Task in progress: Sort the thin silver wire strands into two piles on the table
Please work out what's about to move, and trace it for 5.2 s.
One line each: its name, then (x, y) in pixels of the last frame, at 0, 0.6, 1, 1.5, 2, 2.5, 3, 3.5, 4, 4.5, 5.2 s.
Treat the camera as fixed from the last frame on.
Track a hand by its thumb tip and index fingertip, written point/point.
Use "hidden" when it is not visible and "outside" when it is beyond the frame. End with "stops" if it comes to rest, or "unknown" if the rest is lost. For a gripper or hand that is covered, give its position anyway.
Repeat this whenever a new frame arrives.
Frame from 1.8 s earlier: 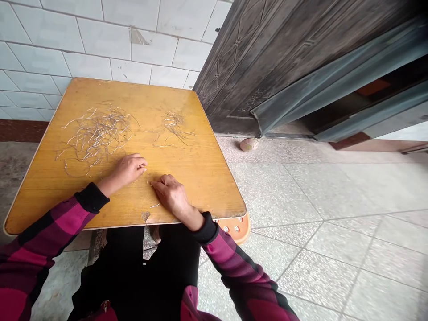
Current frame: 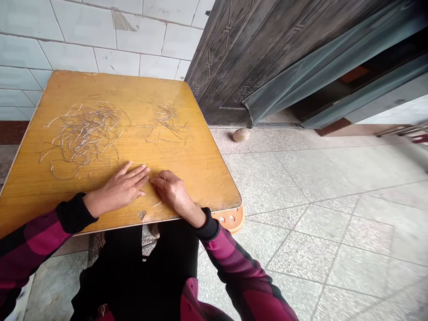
thin silver wire strand: (150, 182) (148, 186) (146, 185) (148, 185) (147, 182) (153, 177) (152, 178) (143, 183) (143, 186) (143, 179) (141, 173)
left hand: (144, 190)/(150, 178) (144, 189)/(150, 179) (144, 189)/(151, 180) (143, 191)/(150, 179) (142, 190)/(150, 175) (141, 170)/(151, 163) (143, 171)/(152, 163) (143, 172)/(153, 164) (138, 173)/(151, 163) (131, 195)/(145, 185) (133, 201)/(144, 191)
right hand: (154, 181)/(150, 182) (151, 186)/(149, 190) (148, 186)/(144, 189) (152, 185)/(148, 189) (150, 184)/(146, 188) (160, 183)/(153, 185) (156, 186)/(151, 187) (143, 185)/(138, 186) (144, 184)/(139, 184) (147, 187)/(145, 187) (151, 186)/(152, 190)

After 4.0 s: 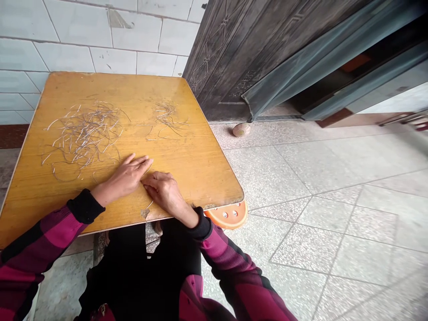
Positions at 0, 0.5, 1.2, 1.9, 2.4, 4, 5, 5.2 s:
thin silver wire strand: (144, 185) (145, 179) (142, 173) (148, 183) (150, 182) hidden (149, 174) (148, 175)
left hand: (139, 172)/(152, 162) (134, 194)/(147, 184) (136, 200)/(146, 190) stops
right hand: (146, 183)/(141, 183) (149, 186)/(147, 186) (153, 185)/(154, 189) (164, 177)/(162, 182) (169, 170)/(169, 177) unknown

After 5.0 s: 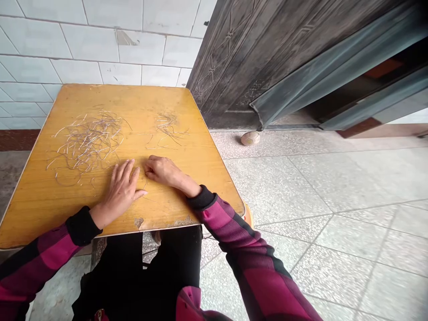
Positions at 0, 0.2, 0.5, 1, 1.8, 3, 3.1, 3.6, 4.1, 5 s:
thin silver wire strand: (145, 183) (145, 184) (145, 180) (146, 178) (147, 182) (142, 179) (142, 179) (150, 183) (149, 177) (152, 169)
left hand: (145, 188)/(143, 167) (144, 189)/(144, 172) (145, 196)/(149, 196) (143, 191)/(139, 196) (140, 187)/(136, 195) (130, 178)/(133, 177) (132, 180)/(136, 171) (150, 211)/(150, 183) (147, 204)/(149, 178) (84, 197)/(84, 187)
right hand: (148, 171)/(147, 173) (149, 171)/(146, 173) (149, 169)/(146, 173) (149, 170)/(147, 174) (151, 173)/(150, 179) (163, 162)/(157, 162) (166, 166)/(159, 164) (158, 215)/(155, 196) (172, 212)/(165, 198) (164, 167)/(166, 168)

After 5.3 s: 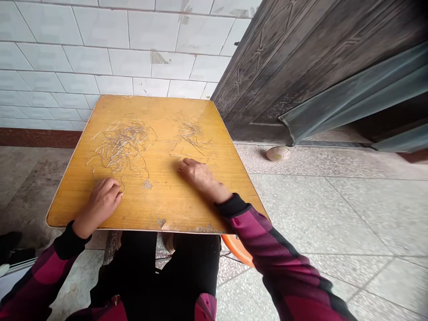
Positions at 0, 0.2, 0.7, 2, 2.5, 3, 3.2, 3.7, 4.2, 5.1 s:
thin silver wire strand: (179, 158) (191, 151) (195, 157) stops
thin silver wire strand: (122, 185) (126, 189) hidden (170, 175) (173, 174) (170, 175) (170, 174) (171, 173) (176, 177) (177, 180)
left hand: (120, 191)/(121, 194) (124, 190)/(126, 197) (146, 203)/(150, 203) (165, 176)/(166, 180) (162, 174)/(165, 173) (160, 173)/(161, 178) (160, 173)/(161, 179) (160, 173)/(161, 178) (159, 174)/(162, 179) (158, 176)/(160, 182)
right hand: (181, 168)/(182, 171) (191, 159)/(190, 160) (161, 200)/(160, 197) (175, 174)/(175, 177) (176, 172)/(178, 177) (172, 179)/(172, 179) (172, 177)/(172, 178) (174, 176)/(174, 175) (181, 170)/(182, 170) (177, 178)/(177, 181)

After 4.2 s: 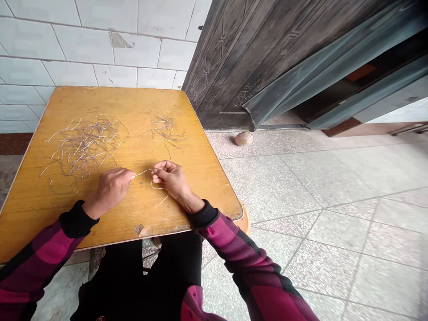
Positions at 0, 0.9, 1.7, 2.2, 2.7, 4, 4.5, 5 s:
thin silver wire strand: (150, 177) (151, 180) (145, 181) (155, 187) (152, 190) (155, 207) (145, 209) (147, 210)
left hand: (130, 176)/(134, 181) (129, 178)/(132, 184) (136, 181)/(139, 185) (140, 189)/(158, 181) (137, 187)/(154, 181) (139, 189)/(152, 181) stops
right hand: (152, 169)/(155, 168) (151, 177)/(151, 181) (147, 180)/(148, 182) (161, 184)/(159, 183) (162, 190)/(157, 190) (165, 198)/(161, 198) (152, 209)/(147, 207) (155, 214)/(149, 204)

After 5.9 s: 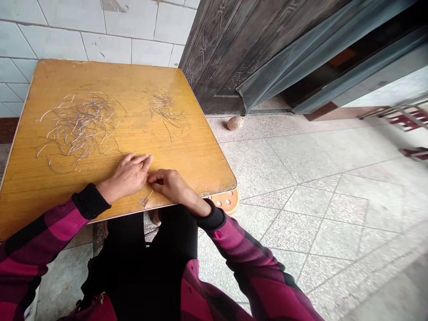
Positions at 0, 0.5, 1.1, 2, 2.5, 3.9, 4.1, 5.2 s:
thin silver wire strand: (150, 190) (150, 189) (148, 183) (145, 180) (150, 179) (156, 180) (157, 179) (144, 177)
left hand: (147, 171)/(154, 158) (146, 173)/(153, 158) (144, 174)/(153, 158) (142, 175)/(152, 159) (141, 173)/(153, 158) (145, 177)/(154, 158) (146, 178)/(157, 154) (140, 163)/(144, 162)
right hand: (155, 185)/(149, 186) (151, 187)/(150, 180) (158, 190)/(152, 190) (156, 181)/(149, 180) (160, 176)/(156, 174) (169, 176)/(165, 178) (167, 178)/(165, 179) (159, 188)/(154, 187)

